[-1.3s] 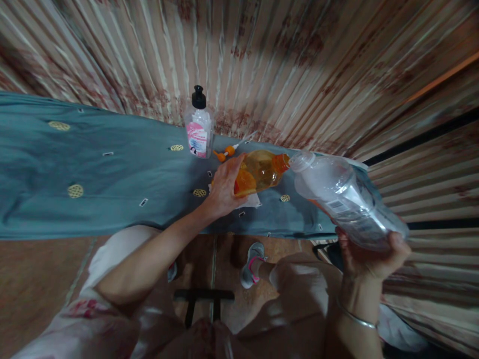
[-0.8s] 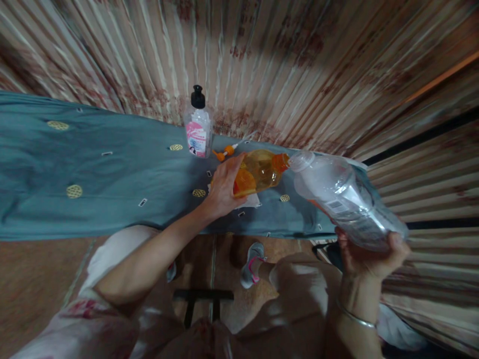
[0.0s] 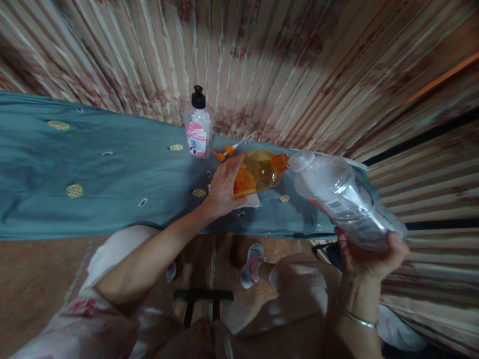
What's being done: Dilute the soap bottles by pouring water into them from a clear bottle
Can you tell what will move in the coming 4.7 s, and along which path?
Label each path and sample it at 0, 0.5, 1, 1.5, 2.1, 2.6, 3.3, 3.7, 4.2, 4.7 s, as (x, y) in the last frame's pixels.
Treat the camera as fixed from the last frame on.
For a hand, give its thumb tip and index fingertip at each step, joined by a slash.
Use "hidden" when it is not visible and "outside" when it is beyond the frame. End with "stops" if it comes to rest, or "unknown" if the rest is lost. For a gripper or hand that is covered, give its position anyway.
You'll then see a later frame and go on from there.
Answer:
right hand: (391, 235)/(375, 210) (392, 235)/(378, 214) (391, 235)/(386, 217) stops

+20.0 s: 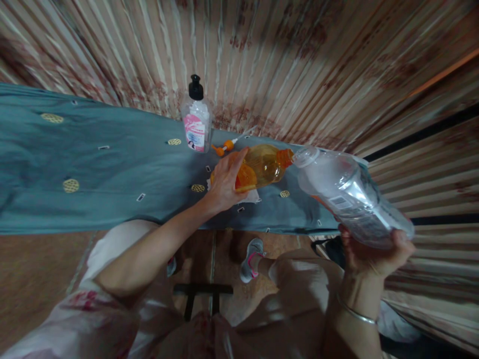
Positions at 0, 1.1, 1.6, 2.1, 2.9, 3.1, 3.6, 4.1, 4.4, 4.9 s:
right hand: (395, 231)/(390, 214) (393, 233)/(391, 213) (395, 233)/(390, 213) (394, 232)/(392, 213) (394, 233)/(393, 213) (393, 232)/(391, 213) (391, 228)/(383, 207) (385, 225)/(380, 206) (385, 224)/(385, 206) (385, 220)/(384, 202)

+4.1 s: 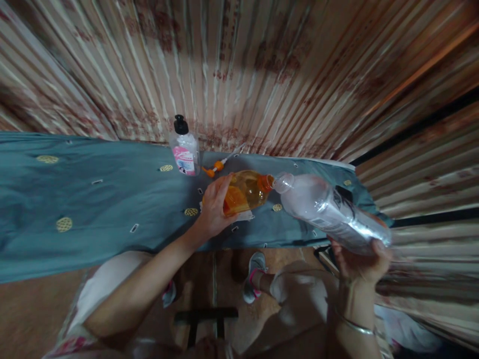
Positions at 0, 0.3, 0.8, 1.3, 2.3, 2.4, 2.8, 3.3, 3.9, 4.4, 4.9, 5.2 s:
right hand: (370, 238)/(364, 218) (370, 237)/(369, 217) (370, 233)/(368, 214) (371, 233)/(365, 211) (374, 235)/(372, 216) stops

